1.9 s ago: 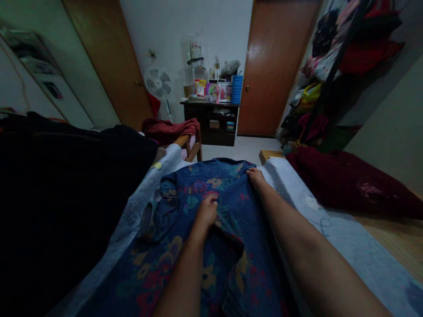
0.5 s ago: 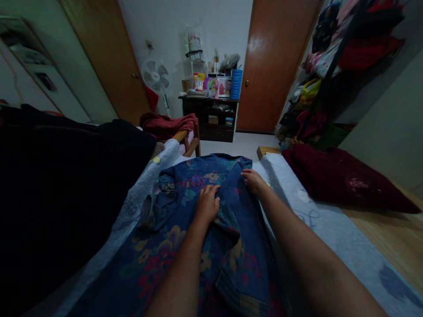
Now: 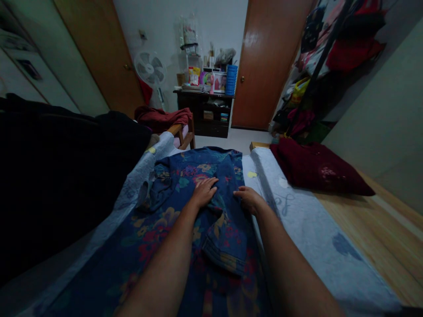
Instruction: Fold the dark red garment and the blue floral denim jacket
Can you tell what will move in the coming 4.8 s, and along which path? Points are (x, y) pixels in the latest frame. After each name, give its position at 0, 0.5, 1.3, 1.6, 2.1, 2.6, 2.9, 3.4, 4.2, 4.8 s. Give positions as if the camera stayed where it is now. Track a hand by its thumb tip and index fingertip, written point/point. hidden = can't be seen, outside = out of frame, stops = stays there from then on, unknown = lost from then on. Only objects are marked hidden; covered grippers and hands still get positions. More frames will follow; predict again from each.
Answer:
blue floral denim jacket: (196, 217) (191, 228) (184, 238) (183, 242) (182, 239) (183, 238) (184, 240) (183, 241) (184, 236) (186, 232)
left hand: (216, 188)/(219, 180) (214, 188)/(215, 180) (214, 240)/(210, 218) (213, 264)/(204, 232) (212, 283)/(218, 259) (207, 284)/(215, 257) (210, 287)/(217, 270) (212, 288)/(218, 273) (211, 254)/(213, 237) (216, 236)/(220, 222)
right hand: (232, 194)/(234, 190) (241, 234)/(244, 223) (247, 250)/(247, 231) (248, 270)/(249, 246) (250, 285)/(249, 256) (257, 281)/(250, 261) (260, 284)/(249, 265) (258, 282)/(247, 275) (245, 277)/(241, 276) (246, 275)/(242, 275)

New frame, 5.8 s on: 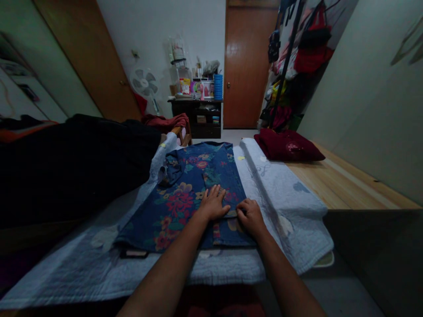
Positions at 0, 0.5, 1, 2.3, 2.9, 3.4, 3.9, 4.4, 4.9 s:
left hand: (229, 207)/(226, 191) (220, 207)/(223, 201) (223, 211)/(223, 198) (224, 211)/(224, 197) (222, 209)/(225, 197) (230, 202)/(229, 193) (231, 204)/(229, 193) (227, 200)/(227, 193) (227, 201)/(227, 193)
right hand: (239, 209)/(236, 211) (241, 211)/(236, 211) (244, 211)/(238, 213) (229, 203)/(227, 193) (234, 203)/(234, 192) (234, 203)/(234, 192) (237, 201)/(235, 192) (233, 198)/(234, 193) (232, 197)/(233, 189)

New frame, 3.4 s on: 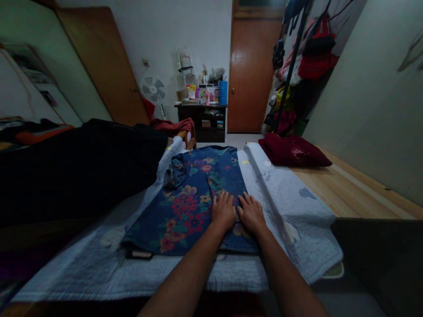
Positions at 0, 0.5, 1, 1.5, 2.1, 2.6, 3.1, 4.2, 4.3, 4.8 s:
right hand: (239, 208)/(238, 197) (242, 205)/(239, 196) (237, 202)/(239, 197) (236, 201)/(237, 194) (243, 199)/(239, 194) (234, 196)/(230, 190) (231, 191)/(233, 182) (240, 204)/(240, 195) (240, 207)/(241, 197) (242, 223)/(245, 207)

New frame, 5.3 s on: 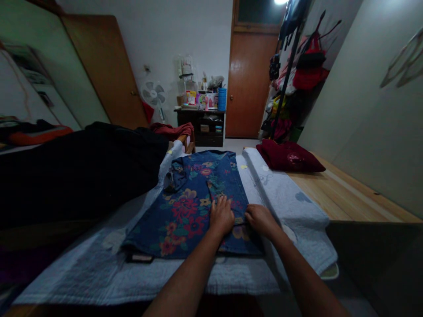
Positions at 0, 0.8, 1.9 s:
left hand: (231, 211)/(230, 200) (231, 211)/(229, 199) (224, 190)/(219, 189)
right hand: (245, 213)/(244, 215) (235, 200)/(232, 194) (235, 200)/(232, 194)

